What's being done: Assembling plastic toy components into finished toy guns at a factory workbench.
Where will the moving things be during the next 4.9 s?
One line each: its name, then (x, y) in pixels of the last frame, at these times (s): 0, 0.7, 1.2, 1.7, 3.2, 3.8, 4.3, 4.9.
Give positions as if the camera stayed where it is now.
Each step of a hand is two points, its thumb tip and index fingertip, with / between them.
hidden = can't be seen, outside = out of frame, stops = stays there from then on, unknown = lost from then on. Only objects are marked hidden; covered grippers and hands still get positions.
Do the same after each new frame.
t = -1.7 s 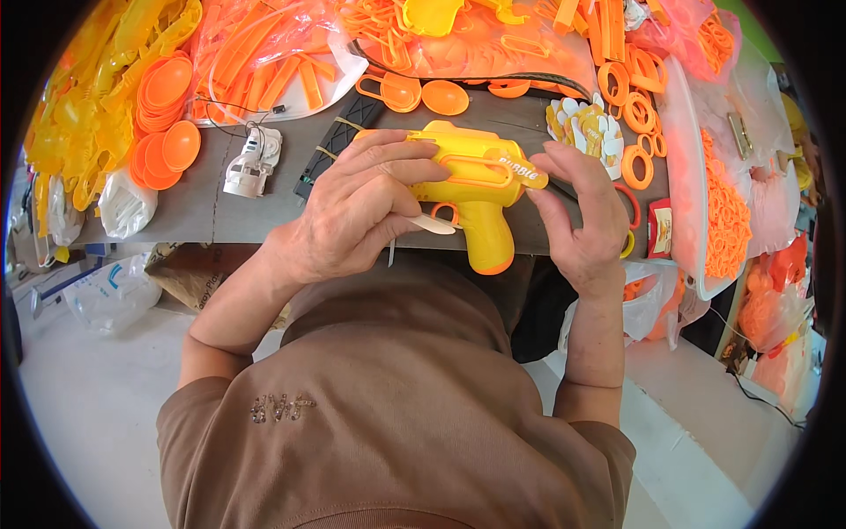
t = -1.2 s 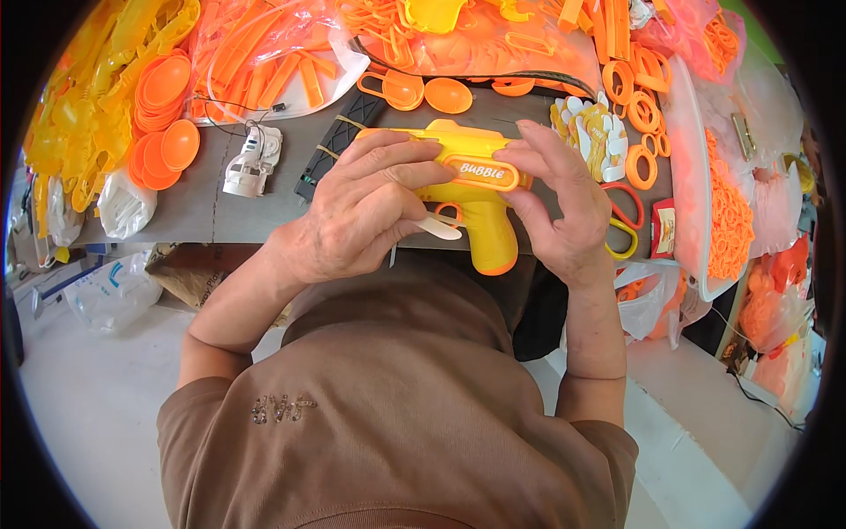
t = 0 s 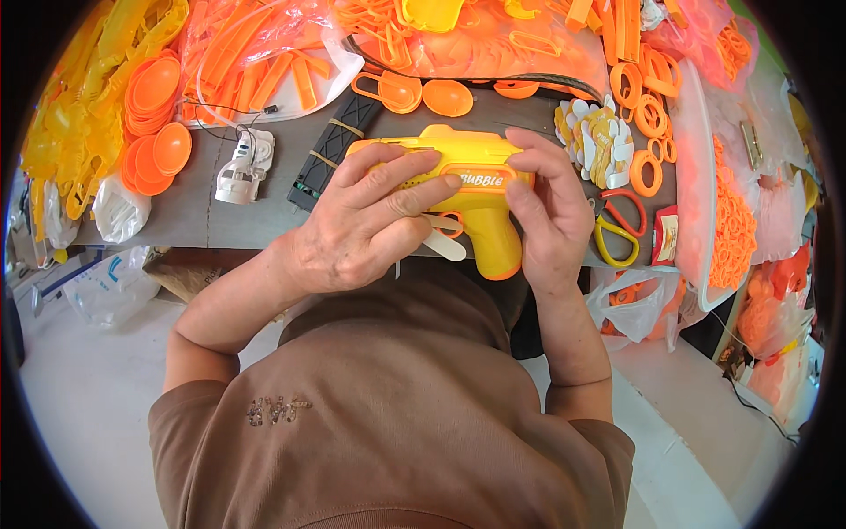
assembled yellow toy bubble gun: (463, 177) (462, 175) (463, 175) (464, 184) (490, 223) (285, 310) (254, 243) hidden
oval Bubble sticker with backing: (444, 245) (447, 247) (449, 245) (495, 222) hidden (556, 216) stops
yellow gun shell half: (427, 12) (427, 12) (427, 12) (427, 12) (427, 12) (427, 12) (427, 12) outside
left hand: (417, 231)/(411, 221) (427, 231)/(412, 227) (431, 229)/(418, 225) (492, 256)/(486, 242) (446, 277)/(404, 236) (275, 336)/(277, 294) (226, 254)/(219, 251) (329, 209)/(312, 172)
right hand: (506, 191)/(512, 157) (511, 182)/(507, 162) (510, 171)/(519, 144) (511, 275)/(546, 239) (544, 226)/(545, 144) (275, 320)/(247, 274) (339, 317)/(312, 279) (464, 6)/(488, 8)

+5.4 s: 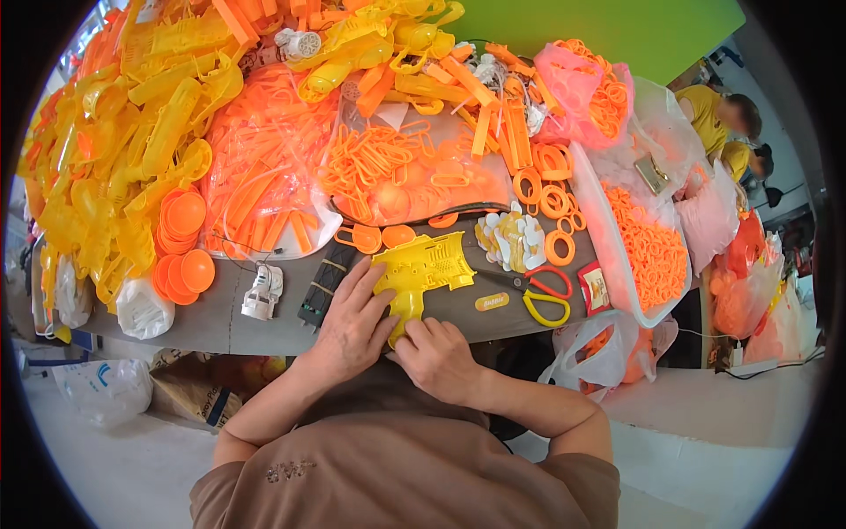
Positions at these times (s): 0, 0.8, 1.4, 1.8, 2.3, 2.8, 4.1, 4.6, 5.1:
yellow gun shell half: (420, 270) (409, 266) (403, 270) stops
white motor pump with tube and wires: (299, 44) (287, 44) outside (342, 5) (356, 23) (359, 4) (391, 8) (417, 127) (439, 239)
orange battery holder: (374, 90) (374, 90) (339, 86) (368, 145) (344, 176) (396, 119) (388, 131) (405, 90) (409, 174)
left hand: (390, 318)/(389, 292) (398, 304)/(384, 273) (276, 103)/(253, 66) (353, 18)/(359, 14) (359, 35)/(369, 26) (364, 15)/(374, 10) (400, 27)/(397, 23) (392, 38)/(392, 42) (422, 255)/(427, 231)
right hand: (398, 357)/(408, 349) (300, 49)/(312, 34) outside outside/(414, 8) (374, 84)/(362, 98) (414, 48)/(408, 44) (432, 60)/(429, 52) (446, 8)/(439, 3) (437, 269)/(425, 262)

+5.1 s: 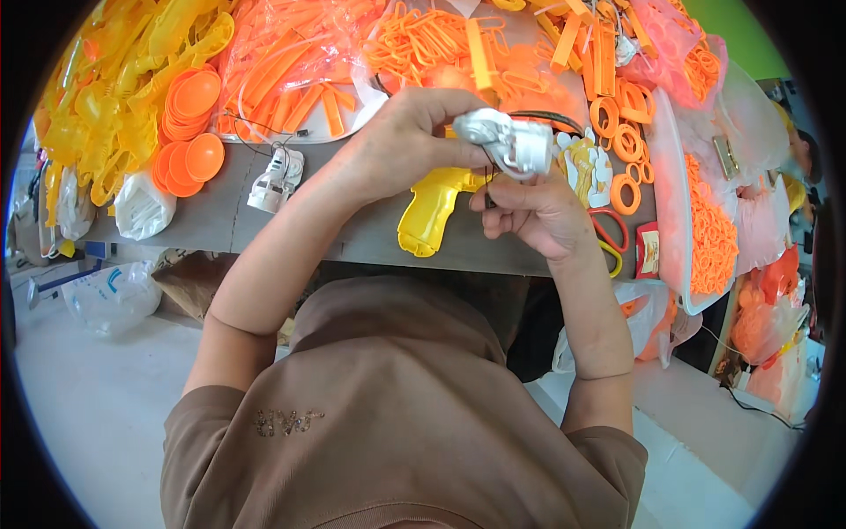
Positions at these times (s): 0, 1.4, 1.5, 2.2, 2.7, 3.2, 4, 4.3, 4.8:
yellow gun shell half: (434, 201) (434, 201) (434, 201) (434, 201) (434, 201) (434, 201) (437, 186) (444, 182) (445, 186)
white motor pump with tube and wires: (508, 140) (508, 130) (515, 137) (508, 148) (507, 147) (506, 158) (490, 158) (495, 160) (491, 165)
orange battery holder: (480, 60) (494, 64) (494, 64) (494, 64) (494, 64) (499, 105) (406, 155) (417, 171) (406, 162)
left hand: (485, 154)/(495, 128) (483, 151)/(484, 119) (488, 158)/(490, 131) (476, 166)/(482, 138) (477, 237)/(491, 184) (488, 83)/(524, 82) (420, 166)/(418, 116) (423, 178)/(436, 137) (434, 162)/(425, 136)
right hand: (498, 177)/(483, 166) (494, 169)/(496, 158) (489, 175)/(492, 160) (483, 200)/(482, 173) (520, 157)/(529, 136) (523, 167)/(529, 143) (497, 171)/(517, 151) (506, 172)/(521, 153) (502, 176)/(517, 155)

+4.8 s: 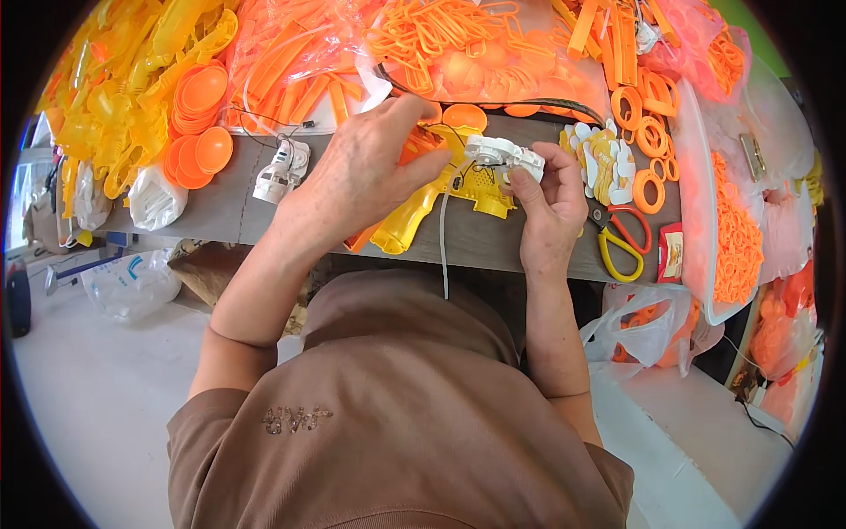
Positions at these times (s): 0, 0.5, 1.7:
orange battery holder: (411, 153) (425, 154) (429, 176)
left hand: (440, 153)/(431, 127) (457, 160)/(437, 138) (432, 169)/(435, 135)

